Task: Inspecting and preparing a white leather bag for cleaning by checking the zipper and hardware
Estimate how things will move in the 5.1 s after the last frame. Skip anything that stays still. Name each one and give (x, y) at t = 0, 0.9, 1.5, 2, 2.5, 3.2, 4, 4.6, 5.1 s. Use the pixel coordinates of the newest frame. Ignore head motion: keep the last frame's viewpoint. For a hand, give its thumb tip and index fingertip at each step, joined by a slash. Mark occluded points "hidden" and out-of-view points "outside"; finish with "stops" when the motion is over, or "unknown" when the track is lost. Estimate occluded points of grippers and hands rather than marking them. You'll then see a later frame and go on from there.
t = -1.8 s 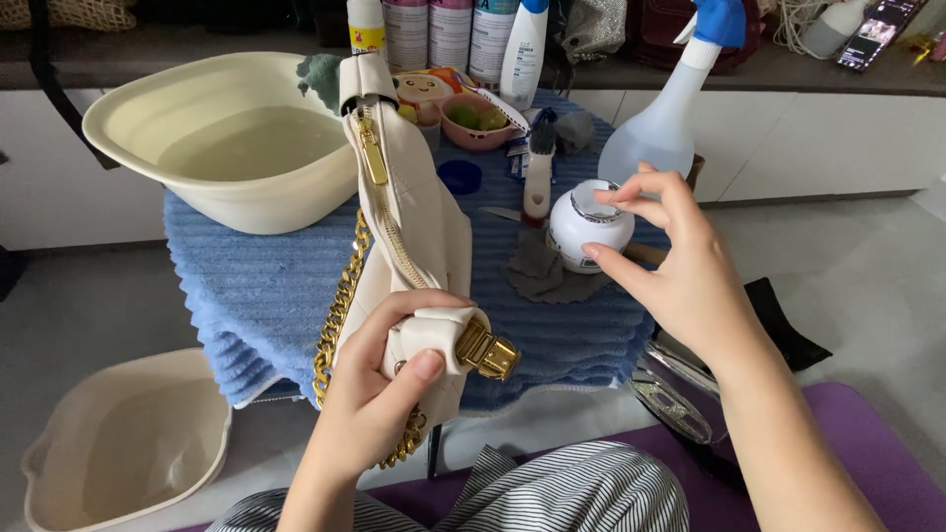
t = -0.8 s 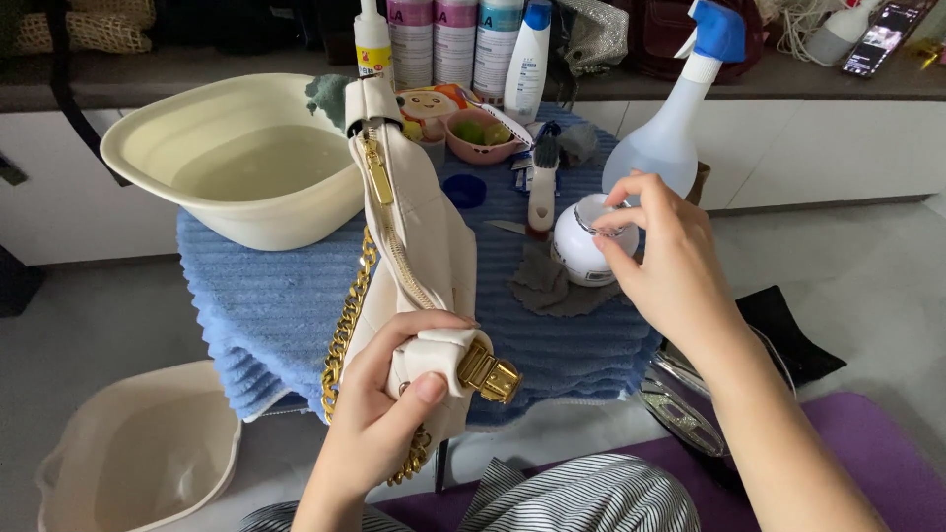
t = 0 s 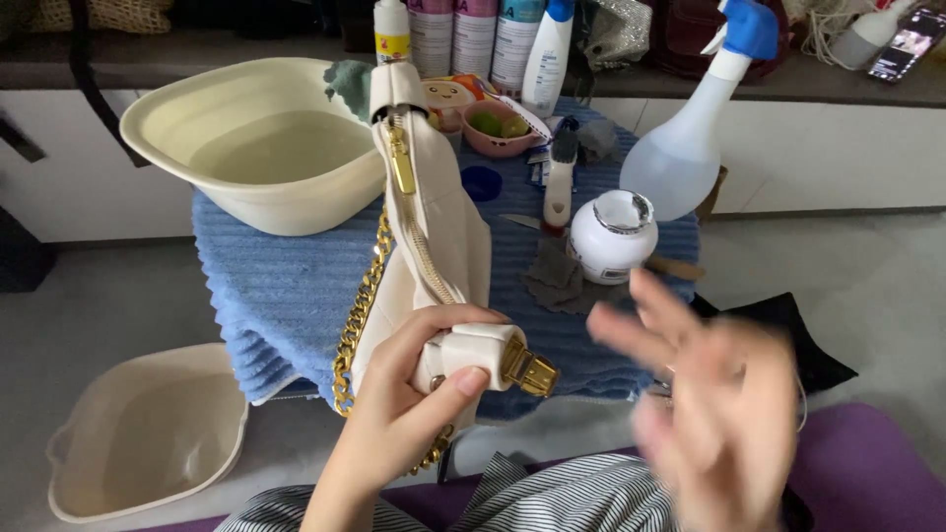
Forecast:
left hand: (483, 377)/(489, 322) (500, 393)/(504, 339) (502, 393)/(505, 340) (500, 394)/(503, 341) (501, 398)/(505, 345) (504, 399)/(508, 345) (509, 402)/(513, 347) (514, 405)/(516, 348) (511, 419)/(516, 360)
right hand: (656, 406)/(682, 358) (602, 473)/(600, 436) (618, 471)/(607, 441) (598, 485)/(613, 453) (577, 486)/(587, 431) (570, 506)/(560, 421) (565, 505)/(556, 418) (569, 507)/(568, 406) (687, 502)/(655, 422)

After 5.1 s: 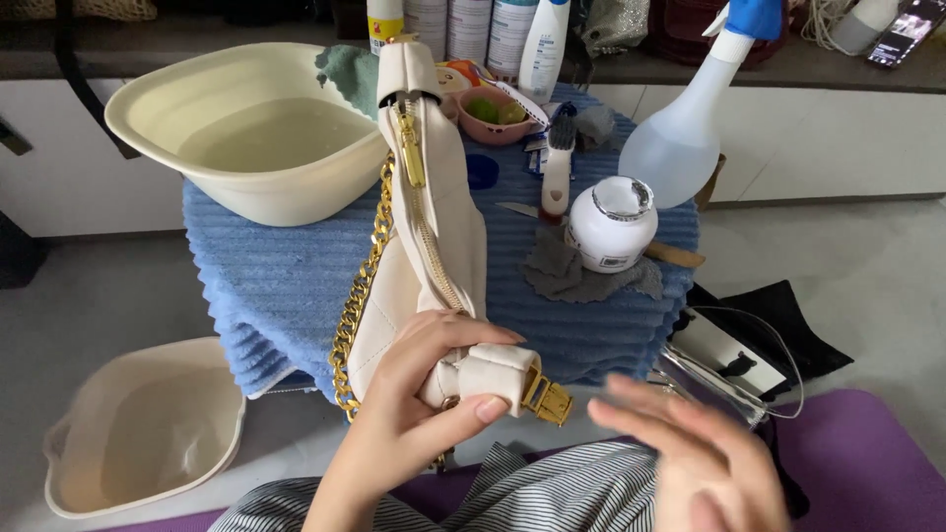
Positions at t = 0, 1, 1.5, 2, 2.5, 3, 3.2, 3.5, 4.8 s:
left hand: (505, 410)/(509, 349) (530, 432)/(525, 368) (535, 425)/(530, 360) (532, 432)/(521, 371) (529, 433)/(523, 376) (525, 430)/(525, 371) (525, 431)/(527, 370) (524, 431)/(530, 372) (522, 428)/(531, 377)
right hand: (683, 491)/(651, 411) (596, 491)/(602, 412) outside/(673, 374) (596, 498)/(593, 412) (569, 488)/(575, 481) (587, 512)/(563, 492) (601, 511)/(588, 465) (547, 512)/(579, 516) (559, 505)/(565, 484)

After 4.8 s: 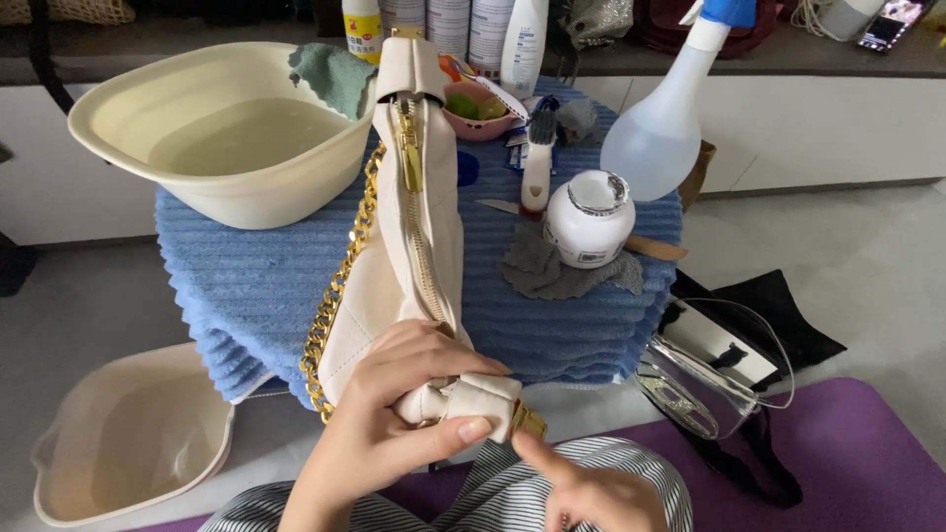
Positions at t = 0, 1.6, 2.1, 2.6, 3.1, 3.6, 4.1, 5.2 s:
left hand: (489, 431)/(500, 379) (500, 441)/(486, 385) (502, 439)/(485, 381) (505, 437)/(487, 381) stops
right hand: (538, 504)/(544, 484) (488, 479)/(527, 415) (523, 472)/(533, 426) (518, 479)/(548, 414) (507, 496)/(566, 415) (536, 494)/(591, 417) (530, 487)/(538, 425) (550, 486)/(577, 417)

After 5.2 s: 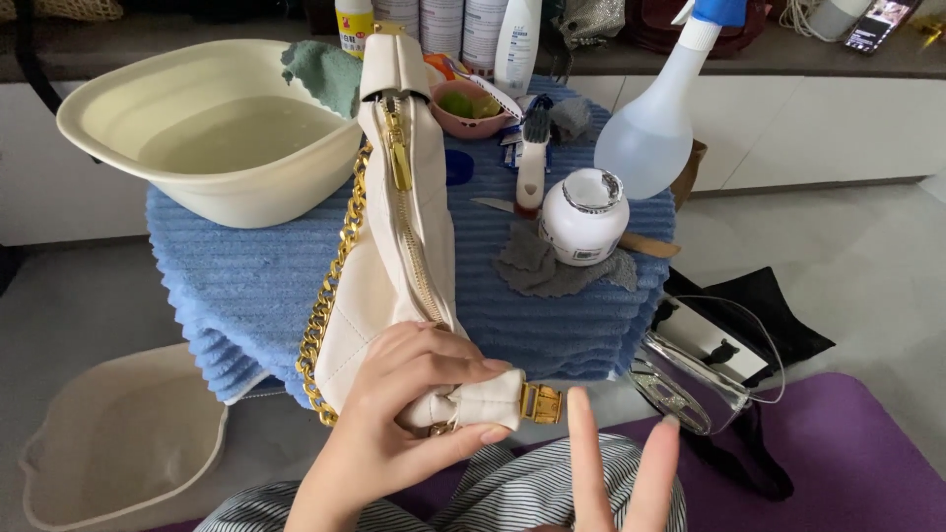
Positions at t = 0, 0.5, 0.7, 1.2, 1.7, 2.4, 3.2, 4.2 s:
white leather bag with gold chain: (396, 257) (395, 260) (392, 259) (389, 259) (389, 271) (391, 264) (390, 266) (381, 271)
right hand: (545, 486)/(572, 416) (503, 495)/(542, 414) (538, 486)/(548, 427) (573, 471)/(570, 423) (588, 246)/(608, 211) (569, 225)/(596, 202) (568, 221)/(596, 210) (577, 227)/(608, 192)

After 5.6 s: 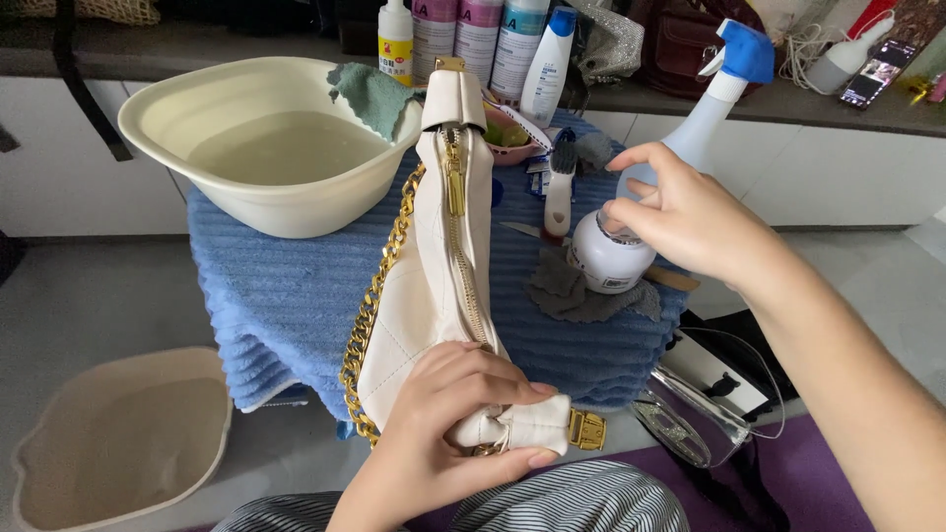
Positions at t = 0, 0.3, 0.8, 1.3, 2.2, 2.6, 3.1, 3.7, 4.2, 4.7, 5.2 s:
white leather bag with gold chain: (438, 282) (437, 282) (437, 283) (440, 281) (438, 274) (448, 275) (453, 267) (453, 266) (453, 267) (460, 267) (465, 268)
right hand: (619, 208)/(615, 167) (621, 204)/(617, 168) (668, 179)/(665, 143) (636, 197)/(626, 171) (697, 481)/(644, 423) (684, 488)/(690, 431) (602, 483)/(616, 460) (574, 501)/(593, 445) (594, 482)/(617, 426) (597, 470)/(598, 411) (582, 478)/(654, 418)

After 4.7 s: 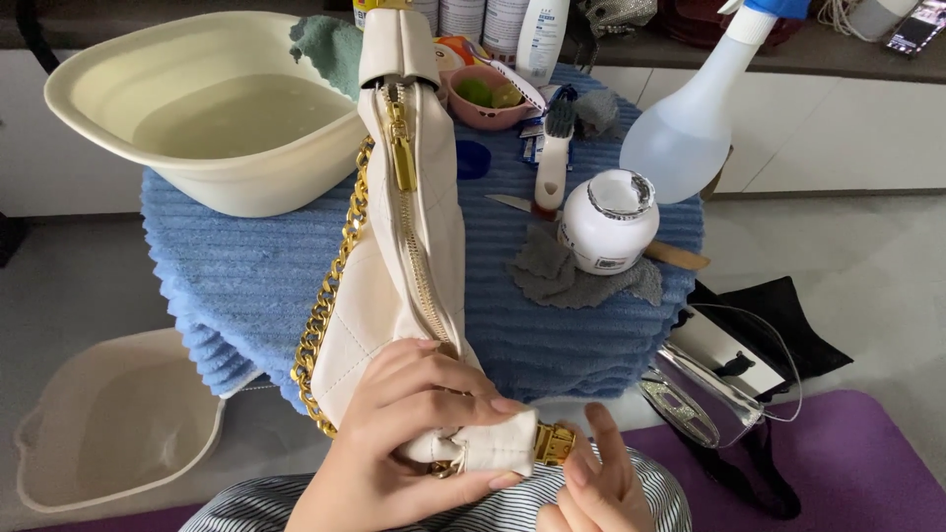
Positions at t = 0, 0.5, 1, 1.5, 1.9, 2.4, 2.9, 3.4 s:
right hand: (580, 473)/(587, 408) (553, 491)/(635, 429) (559, 490)/(627, 476) (617, 481)/(582, 438) (557, 514)/(635, 475) (557, 515)/(635, 474) (554, 493)/(626, 466) (597, 497)/(578, 429)

